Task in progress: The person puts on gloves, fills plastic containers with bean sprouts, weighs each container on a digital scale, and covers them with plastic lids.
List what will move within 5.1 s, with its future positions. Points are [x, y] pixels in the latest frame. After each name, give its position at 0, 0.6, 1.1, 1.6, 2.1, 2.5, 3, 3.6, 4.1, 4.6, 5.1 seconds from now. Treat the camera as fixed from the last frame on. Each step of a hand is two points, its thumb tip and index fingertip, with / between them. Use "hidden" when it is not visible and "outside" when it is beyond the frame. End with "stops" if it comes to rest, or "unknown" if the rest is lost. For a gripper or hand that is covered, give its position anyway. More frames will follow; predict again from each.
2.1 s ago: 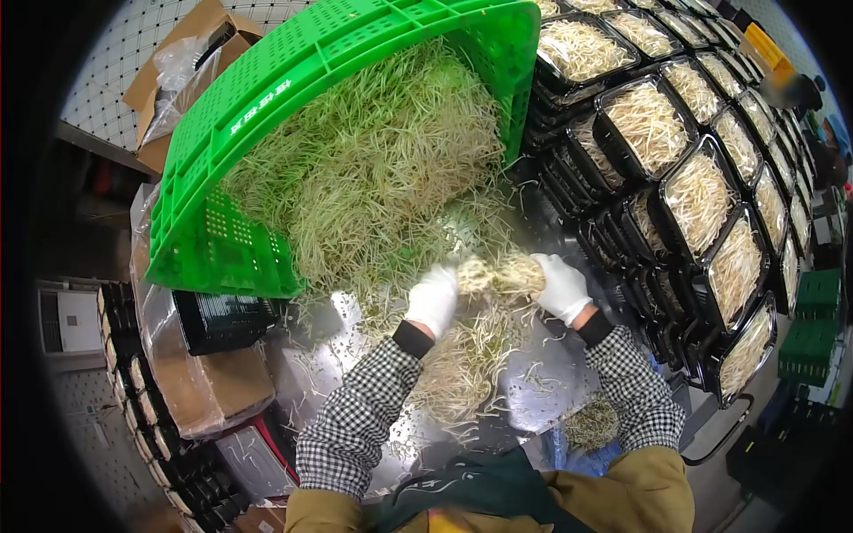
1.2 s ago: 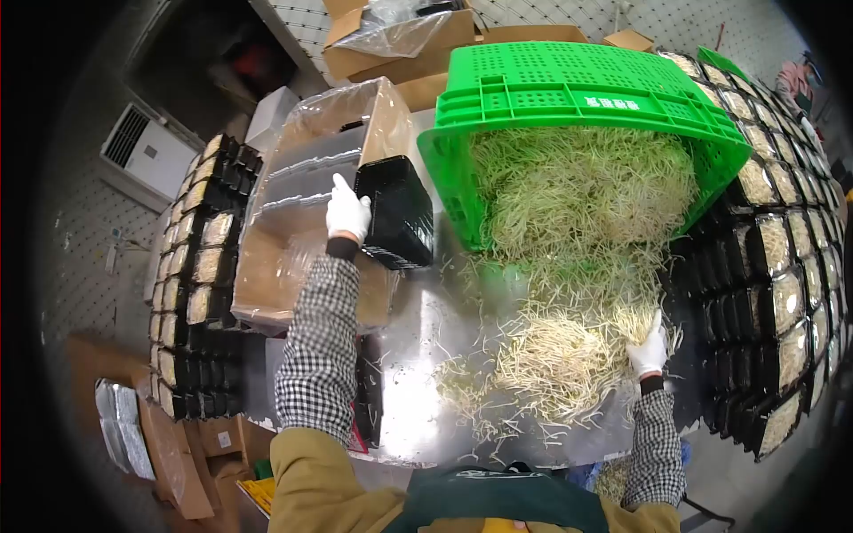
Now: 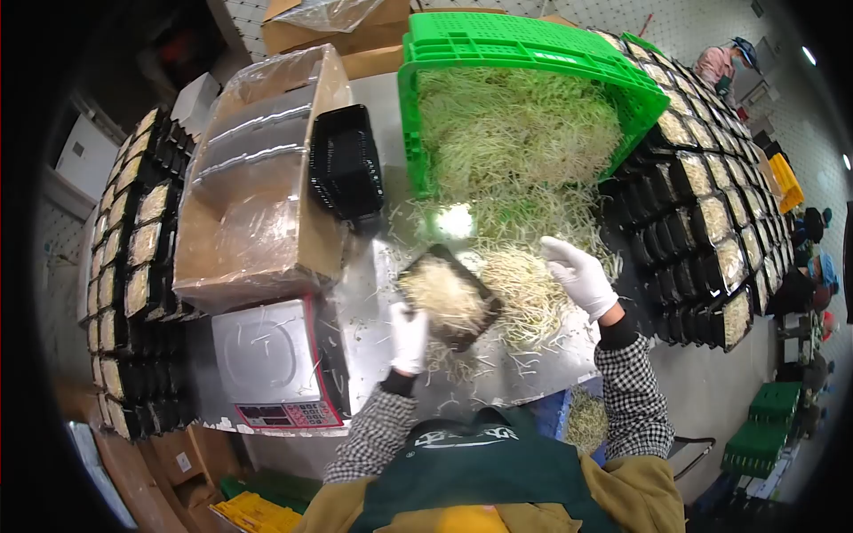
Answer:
black plastic tray: [448, 297] [384, 327] [384, 326] [402, 326] [268, 359] [269, 358] [276, 356] [251, 372] [271, 359] [262, 360] [251, 367]
handful of bean sprouts: [443, 296] [381, 328] [383, 326] hidden hidden hidden hidden hidden hidden hidden hidden
handful of bean sprouts: hidden [503, 282] [509, 267] [385, 326] [276, 347] hidden hidden hidden hidden hidden hidden
small tuft of bean sprouts: hidden hidden hidden hidden hidden hidden hidden hidden hidden [349, 136] [342, 161]
left hand: [419, 313]/[410, 308] [366, 354]/[367, 357] [349, 326]/[340, 313] [364, 331]/[360, 309] [255, 368]/[235, 346] [286, 383]/[246, 330] [276, 364]/[263, 328] [217, 356]/[215, 330] [285, 374]/[257, 331] [276, 383]/[249, 332] [265, 392]/[218, 338]
right hand: [542, 278]/[548, 240] [509, 301]/[519, 245] [528, 278]/[528, 245] [400, 326]/[386, 304] [273, 364]/[247, 340] [284, 365]/[262, 335] [311, 330]/[300, 313] [335, 322]/[323, 303] [303, 331]/[287, 305] [345, 170]/[343, 149] [264, 351]/[251, 311]

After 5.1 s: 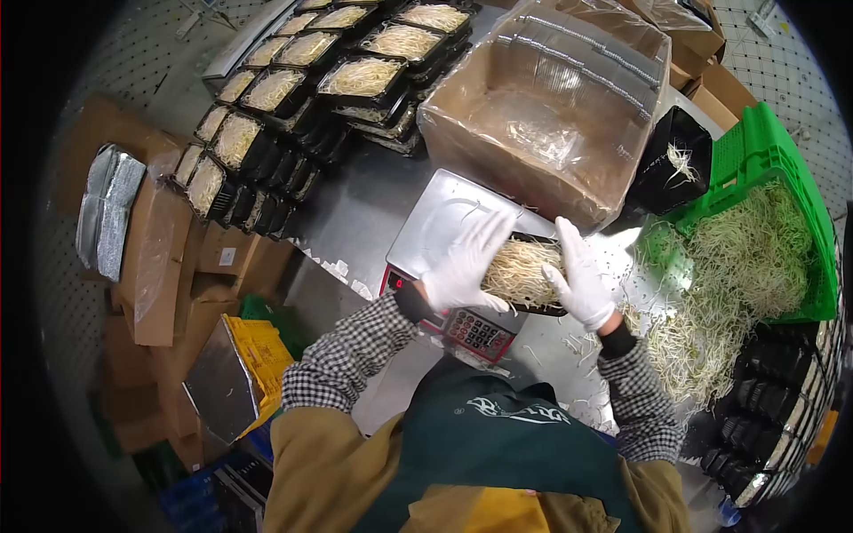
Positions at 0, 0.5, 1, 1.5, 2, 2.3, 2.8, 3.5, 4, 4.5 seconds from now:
black plastic tray: [520, 272] [525, 278] [525, 284] [527, 272] [540, 265] [536, 262] [537, 263] [520, 262] [514, 260] [511, 262]
small bunch of bean sprouts: hidden hidden hidden hidden hidden hidden [673, 341] [589, 257] [524, 251] hidden
left hand: [505, 304]/[508, 216] [483, 300]/[501, 233] [518, 316]/[546, 230] [526, 296]/[548, 243] [532, 303]/[551, 237] [522, 288]/[550, 236] [524, 287]/[558, 237] [464, 207]/[471, 181] [501, 241]/[516, 208] [505, 243]/[514, 220]
right hand: [547, 268]/[563, 221] [572, 270]/[563, 248] [543, 295]/[557, 246] [633, 288]/[637, 264] [637, 397]/[658, 393] [656, 386]/[694, 365] [663, 354]/[670, 345] [607, 274]/[607, 259] [529, 263]/[530, 228] [527, 251]/[530, 226]

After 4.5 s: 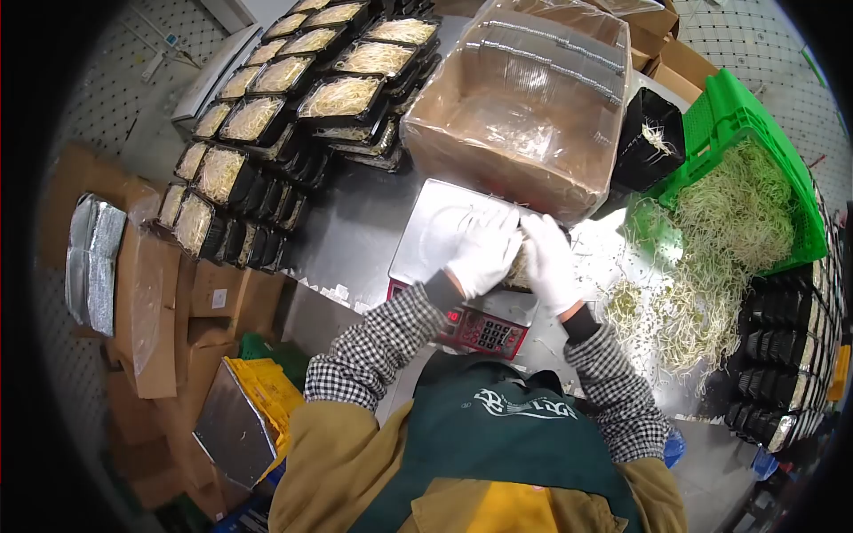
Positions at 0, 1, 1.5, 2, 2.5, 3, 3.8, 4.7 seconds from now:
left hand: [507, 240]/[512, 216] [515, 246]/[517, 233] [495, 224]/[516, 203] [532, 253]/[527, 180] [526, 283]/[538, 227] [524, 266]/[541, 234] [525, 269]/[542, 235] [587, 127]/[582, 128]
right hand: [529, 243]/[529, 219] [546, 276]/[554, 233] [652, 284]/[649, 269] [539, 261]/[538, 232] [559, 287]/[564, 273] [541, 226]/[548, 221] [594, 263]/[619, 225] [627, 303]/[635, 288]

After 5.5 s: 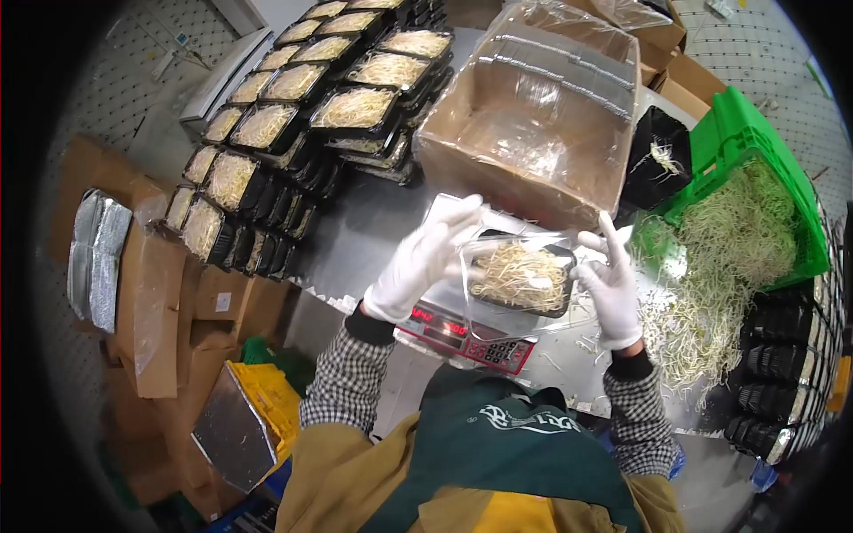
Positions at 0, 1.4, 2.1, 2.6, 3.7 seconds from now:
left hand: [467, 243]/[482, 208] [500, 255]/[502, 211] [532, 269]/[528, 232] [503, 248]/[490, 219] [468, 287]/[475, 291]
right hand: [577, 270]/[600, 219] [561, 257]/[565, 240] [560, 260]/[564, 256] [558, 280]/[568, 282] [543, 265]/[563, 244]

